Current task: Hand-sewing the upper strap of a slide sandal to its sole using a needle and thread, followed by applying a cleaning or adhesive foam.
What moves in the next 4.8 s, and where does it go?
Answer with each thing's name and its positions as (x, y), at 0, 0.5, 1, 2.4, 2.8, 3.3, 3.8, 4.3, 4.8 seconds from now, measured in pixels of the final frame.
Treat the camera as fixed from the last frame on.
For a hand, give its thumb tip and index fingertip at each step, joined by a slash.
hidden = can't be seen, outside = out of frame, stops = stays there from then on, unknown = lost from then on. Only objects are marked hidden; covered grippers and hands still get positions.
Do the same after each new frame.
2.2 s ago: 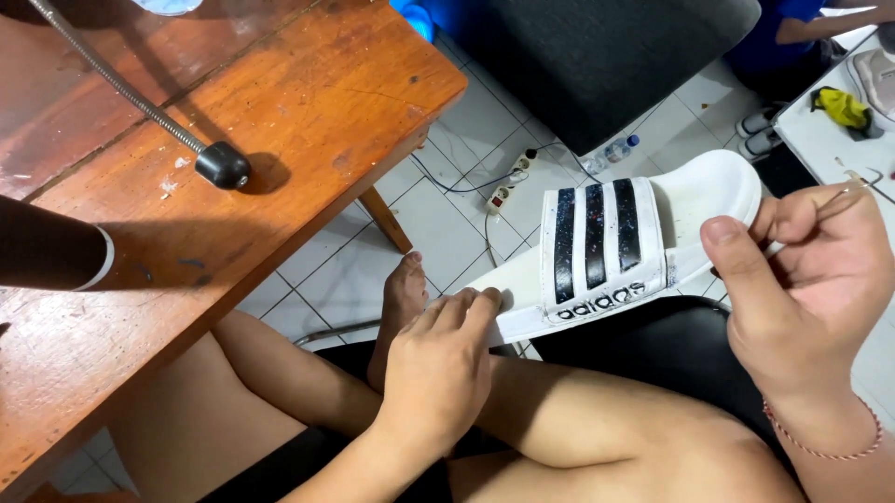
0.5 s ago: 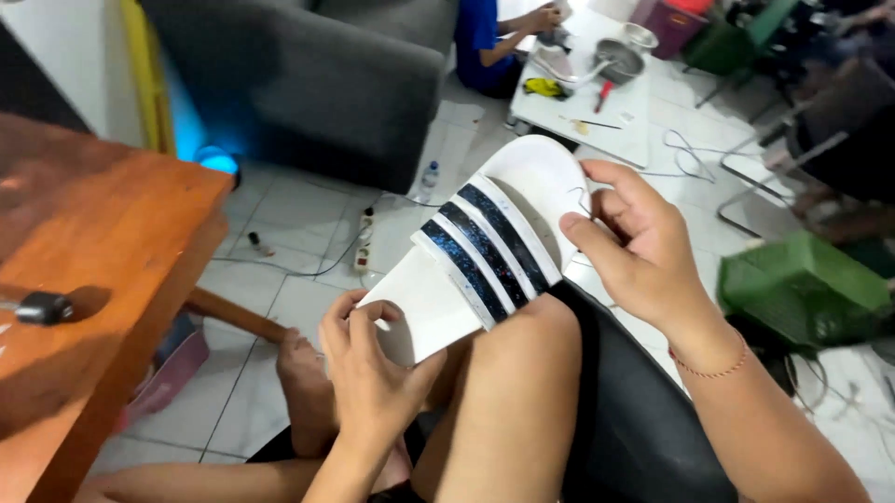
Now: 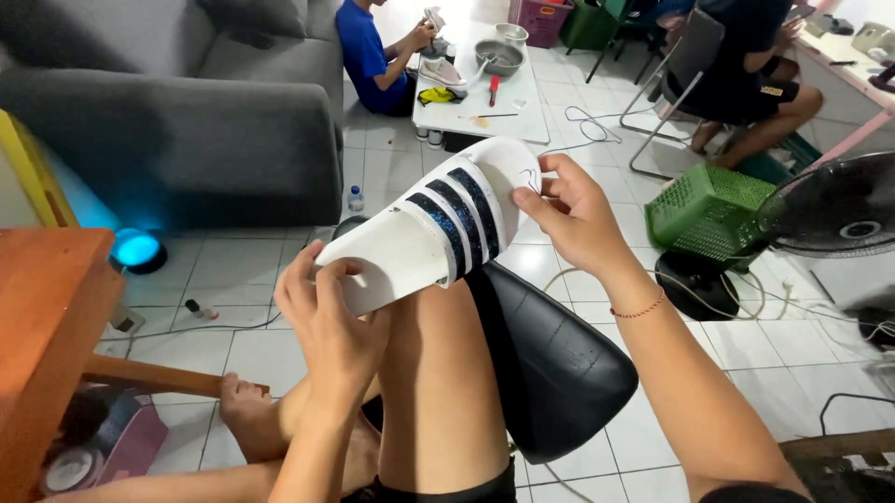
white slide sandal with dark stripes: (436, 231) (387, 241) (312, 232) (310, 243) (316, 243) (270, 275) (212, 320) (233, 329) (219, 381)
thin metal hooked pick tool: (548, 200) (495, 187) (402, 167) (411, 181) (405, 171) (371, 174) (339, 169) (318, 198) (293, 232)
left hand: (376, 295)/(352, 272) (333, 315)/(303, 295) (285, 326)/(234, 306) (292, 333)/(239, 315) (230, 379)/(172, 375) (193, 404)/(117, 450) (184, 471)/outside outside outside
right hand: (515, 192)/(519, 172) (467, 187)/(463, 158) (386, 171)/(380, 143) (385, 179)/(373, 170) (381, 177)/(378, 175) (350, 191)/(340, 183) (311, 194)/(292, 176) (318, 186)/(303, 173) (358, 255)/(331, 224)

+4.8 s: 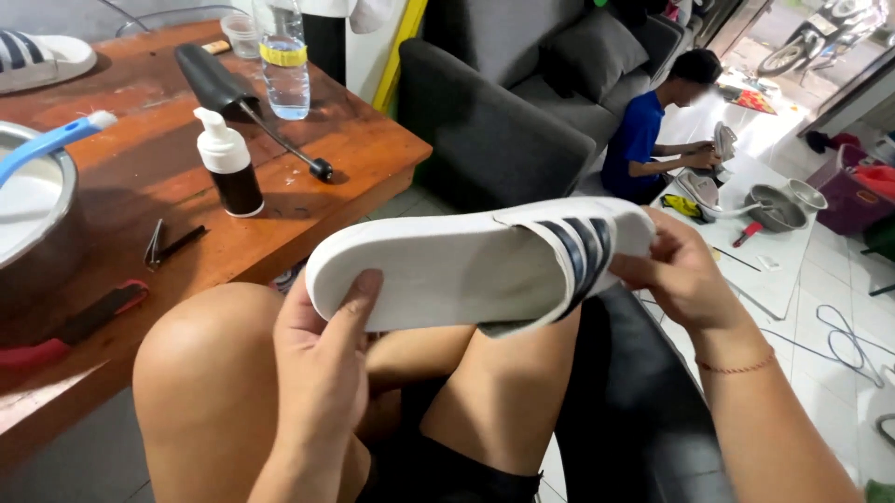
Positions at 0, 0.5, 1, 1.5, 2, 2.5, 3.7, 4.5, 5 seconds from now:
white slide sandal with dark stripes: (482, 268) (437, 298) (424, 297) (424, 303) (434, 276) (462, 309) (429, 326) stops
thin metal hooked pick tool: (593, 213) (565, 223) (525, 207) (493, 194) (504, 170) (479, 212) (462, 210) (458, 211) (455, 204)
left hand: (368, 278)/(363, 256) (318, 241)/(362, 239) (334, 228)/(374, 235) (307, 239)/(345, 232) (340, 196)/(378, 201) (407, 229)/(405, 256) (346, 260)/(412, 262) (346, 262)/(418, 271) (345, 257)/(387, 239)
right hand: (611, 261)/(607, 228) (563, 272)/(532, 266) (441, 210)/(423, 214) (485, 189)/(480, 185) (503, 166)/(499, 159) (462, 238)/(459, 206) (443, 234)/(422, 242) (440, 239)/(419, 243) (434, 233)/(423, 237)

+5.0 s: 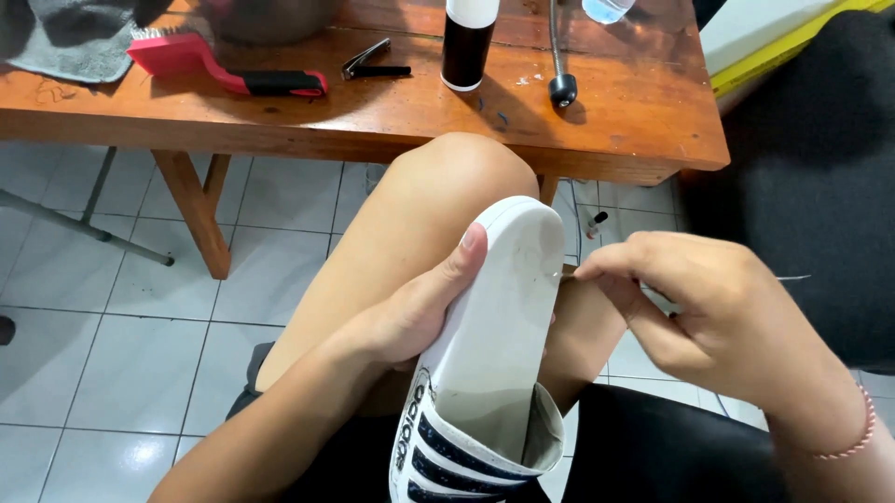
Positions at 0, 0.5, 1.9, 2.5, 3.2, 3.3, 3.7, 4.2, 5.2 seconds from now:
thin metal hooked pick tool: (671, 277) (703, 254) (674, 283) (673, 287) (607, 295) (607, 294) (606, 318) (577, 367) (575, 365)
left hand: (464, 219)/(549, 238) (454, 213)/(555, 273) (459, 221)/(544, 288) (462, 222)/(546, 286) (472, 225)/(547, 278) (472, 225)/(547, 277) (469, 222)/(541, 286) (475, 223)/(539, 308) (472, 223)/(537, 310)
right hand: (604, 284)/(585, 275) (635, 247)/(619, 237) (608, 288)/(581, 282) (601, 296)/(575, 292) (568, 301)/(529, 280) (569, 299)/(529, 278) (555, 330)/(519, 314) (547, 383)/(505, 384) (556, 378)/(507, 384)

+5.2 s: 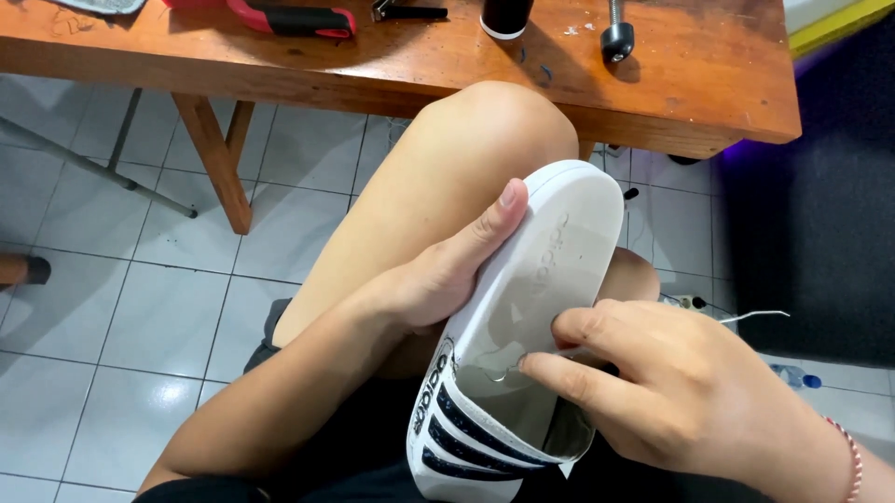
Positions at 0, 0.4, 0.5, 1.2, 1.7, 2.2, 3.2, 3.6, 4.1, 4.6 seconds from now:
white slide sandal with dark stripes: (515, 342) (513, 342) (512, 341) (512, 340) (508, 339) (507, 340) (512, 342) (508, 350) (514, 368) (526, 363)
thin metal hooked pick tool: (615, 347) (610, 342) (609, 344) (596, 346) (595, 353) (593, 353) (602, 362) (669, 305) (710, 305) (710, 317)
left hand: (513, 185)/(575, 285) (512, 183)/(577, 278) (513, 183)/(577, 280) (523, 182)/(587, 281) (522, 184)/(583, 287) (522, 184)/(582, 283) (524, 189)/(583, 284) (517, 186)/(577, 286) (536, 228)/(594, 287) (529, 289)/(580, 242)
right hand: (593, 359)/(538, 361) (587, 358)/(529, 355) (588, 359)/(529, 353) (580, 374)/(522, 356) (575, 388)/(521, 360) (566, 385)/(518, 361) (556, 384)/(516, 368) (620, 314)/(578, 313) (664, 297)/(629, 314) (659, 333)/(635, 327)

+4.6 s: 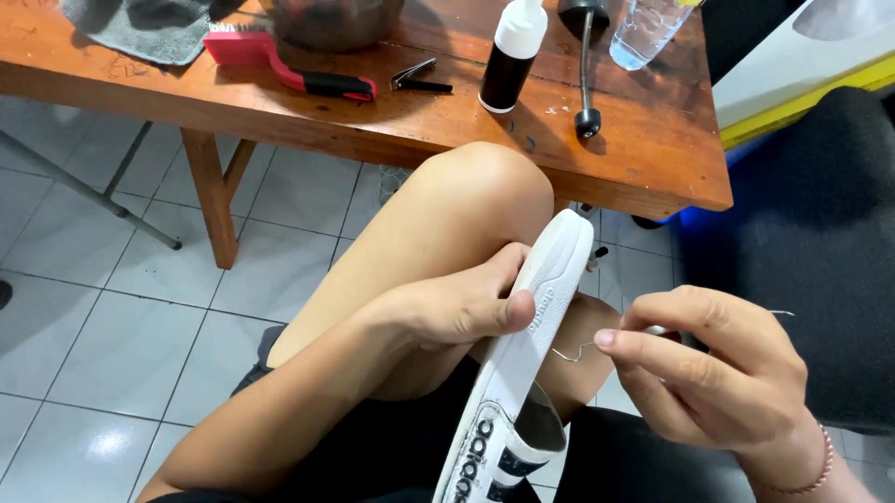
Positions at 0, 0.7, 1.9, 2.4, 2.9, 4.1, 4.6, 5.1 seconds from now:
white slide sandal with dark stripes: (515, 377) (496, 337) (491, 357) (497, 361) (507, 360) (557, 358) (545, 257) (492, 196)
thin metal hooked pick tool: (663, 331) (706, 298) (696, 319) (686, 327) (675, 309) (682, 260) (742, 230) (739, 279)
left hand: (523, 303)/(559, 279) (457, 261)/(518, 263) (478, 237)/(519, 242) (486, 241)/(529, 238) (496, 253)/(546, 240) (508, 388)/(574, 339) (497, 268)/(547, 218) (402, 175)/(478, 140)
right hand: (625, 346)/(606, 340) (672, 288)/(671, 273) (652, 302)/(646, 294) (633, 308)/(626, 299) (604, 323)/(615, 291) (630, 280)/(680, 271) (693, 213)/(743, 236) (672, 266)/(709, 279)

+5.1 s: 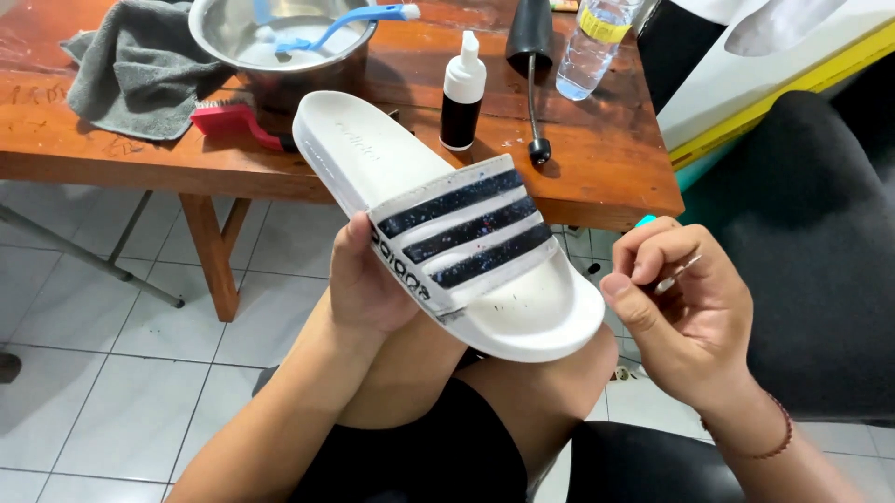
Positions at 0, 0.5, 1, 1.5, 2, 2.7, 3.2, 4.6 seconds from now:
white slide sandal with dark stripes: (445, 231) (441, 229) (442, 228) (449, 237) (453, 246) (475, 258) (483, 263) (488, 278)
left hand: (361, 221)/(426, 184) (360, 215)/(419, 180) (361, 228)/(432, 188) (395, 252)/(449, 197) (417, 275)/(462, 203) (466, 307)/(484, 220) (469, 314)/(481, 221) (487, 346)/(493, 262)
right hand: (611, 277)/(644, 285) (598, 280)/(630, 287) (612, 269)/(641, 269) (616, 268)/(639, 266) (613, 270)/(635, 266) (608, 273)/(629, 269) (604, 274)/(624, 267) (599, 276)/(619, 268)

